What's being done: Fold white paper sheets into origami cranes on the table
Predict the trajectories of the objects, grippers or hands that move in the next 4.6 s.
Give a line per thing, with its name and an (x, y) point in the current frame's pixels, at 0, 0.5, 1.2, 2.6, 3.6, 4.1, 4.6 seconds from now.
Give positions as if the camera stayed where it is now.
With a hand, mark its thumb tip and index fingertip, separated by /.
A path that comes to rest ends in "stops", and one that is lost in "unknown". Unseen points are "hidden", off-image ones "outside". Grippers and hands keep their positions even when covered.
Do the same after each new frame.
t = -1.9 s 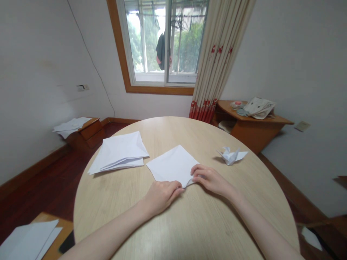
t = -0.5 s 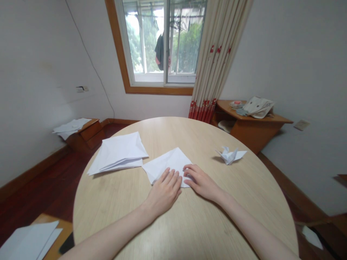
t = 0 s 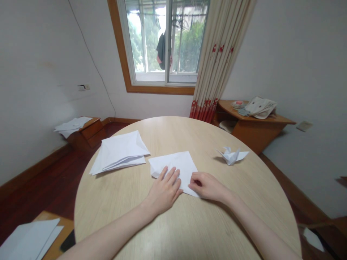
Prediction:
folded white paper sheet: (178, 170) (184, 178) stops
left hand: (182, 190)/(181, 181) (176, 185)/(180, 180) (173, 183)/(177, 164) (174, 184)/(179, 174) (176, 186)/(178, 175) stops
right hand: (191, 184)/(194, 189) (186, 200)/(188, 202) (185, 206)/(177, 199) (181, 203)/(175, 201) (193, 237)/(178, 219) (183, 227)/(175, 216) (174, 210)/(170, 205)

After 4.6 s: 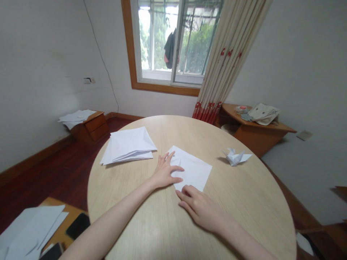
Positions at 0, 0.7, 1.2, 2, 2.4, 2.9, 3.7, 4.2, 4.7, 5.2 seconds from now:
folded white paper sheet: (189, 173) (189, 172) (189, 173) (188, 174) (188, 174) (182, 174) (180, 176) (181, 178) (181, 175) (184, 172)
left hand: (182, 181)/(184, 171) (178, 179)/(185, 170) (177, 178)/(184, 171) (182, 174)/(181, 153) (179, 171)/(183, 154) (183, 173)/(179, 178) (176, 174)/(176, 165) (178, 176)/(178, 164) (178, 177)/(178, 166) (190, 202)/(183, 171)
right hand: (182, 202)/(177, 197) (178, 196)/(173, 189) (176, 195)/(172, 187) (191, 179)/(190, 184) (188, 178)/(181, 169) (187, 178)/(180, 168) (187, 181)/(179, 172) (188, 183)/(181, 177) (189, 181)/(182, 173) (191, 179)/(183, 170)

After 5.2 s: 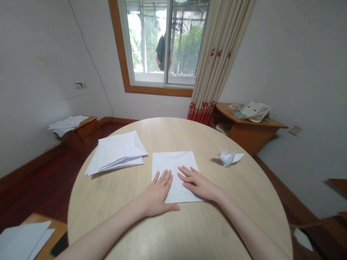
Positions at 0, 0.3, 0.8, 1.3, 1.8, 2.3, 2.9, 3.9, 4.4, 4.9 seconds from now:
folded white paper sheet: (175, 178) (175, 175) (176, 171) (175, 171) (177, 174) (176, 177) (173, 178) (171, 177) stops
left hand: (181, 210)/(174, 176) (179, 200)/(174, 177) (175, 191)/(174, 178) (172, 187)/(174, 176) (174, 191)/(176, 179) (172, 191)/(177, 180) (177, 195)/(180, 181) (175, 196)/(176, 177) stops
right hand: (183, 184)/(175, 175) (182, 184)/(175, 176) (201, 182)/(185, 178) (192, 186)/(188, 179) (187, 174)/(188, 173) (187, 171)/(187, 163) (182, 176)/(178, 164) (180, 181)/(181, 159) stops

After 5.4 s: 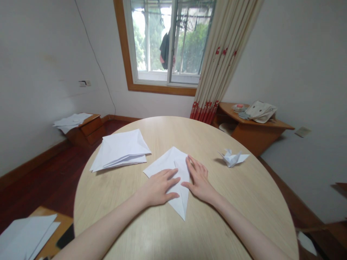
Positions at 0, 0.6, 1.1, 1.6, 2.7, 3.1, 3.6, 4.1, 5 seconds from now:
left hand: (180, 197)/(181, 180) (179, 197)/(181, 180) (179, 195)/(182, 183) (178, 193)/(181, 181) (177, 188)/(179, 181) stops
right hand: (181, 181)/(187, 157) (182, 180)/(186, 158) (182, 179)/(185, 158) (187, 176)/(186, 163) (188, 190)/(192, 196) (190, 201)/(194, 205) (193, 213)/(195, 214) (193, 212)/(195, 214) (189, 213)/(194, 215)

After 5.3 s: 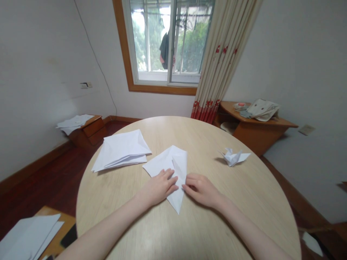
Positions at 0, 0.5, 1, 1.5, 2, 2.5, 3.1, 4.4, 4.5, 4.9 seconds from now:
folded white paper sheet: (170, 173) (170, 171) (171, 171) (175, 169) (175, 168) (174, 166) (174, 170) (170, 187) (169, 190) (166, 198)
left hand: (178, 187)/(178, 180) (182, 195)/(179, 174) (185, 204)/(180, 176) (184, 214)/(186, 185) (186, 214)/(188, 186) (179, 183)/(177, 186) (170, 172)/(169, 170) (184, 200)/(185, 191) (185, 202)/(185, 194) (184, 201)/(182, 203)
right hand: (183, 185)/(188, 193) (186, 177)/(183, 174) (189, 176)/(181, 163) (189, 181)/(186, 181) (190, 183)/(187, 184) (189, 176)/(190, 180) (188, 174)/(191, 180) (189, 178)/(191, 183) (188, 179)/(190, 184) (185, 183)/(188, 188)

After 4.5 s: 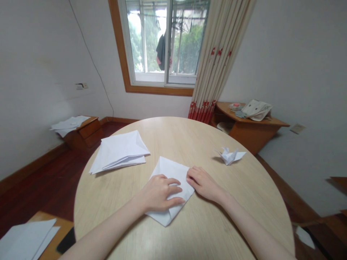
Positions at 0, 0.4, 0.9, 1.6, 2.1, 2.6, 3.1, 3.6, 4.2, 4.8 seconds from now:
folded white paper sheet: (169, 189) (166, 198) (166, 200) (166, 200) (167, 204) (169, 212) stops
left hand: (184, 201)/(184, 193) (184, 200)/(181, 202) (180, 200)/(185, 202) (182, 202)/(186, 201) (183, 204)/(186, 204) (186, 209)/(187, 211) (186, 209)/(189, 209) (186, 207)/(189, 205) (189, 207)/(189, 206) (190, 209)/(189, 206)
right hand: (187, 178)/(189, 183) (184, 183)/(187, 188) (186, 186)/(189, 188) (187, 184)/(190, 187) (187, 183)/(190, 187) (185, 186)/(189, 187) (186, 186)/(189, 187) (185, 185)/(188, 185) (196, 194)/(205, 198) (199, 199)/(203, 200)

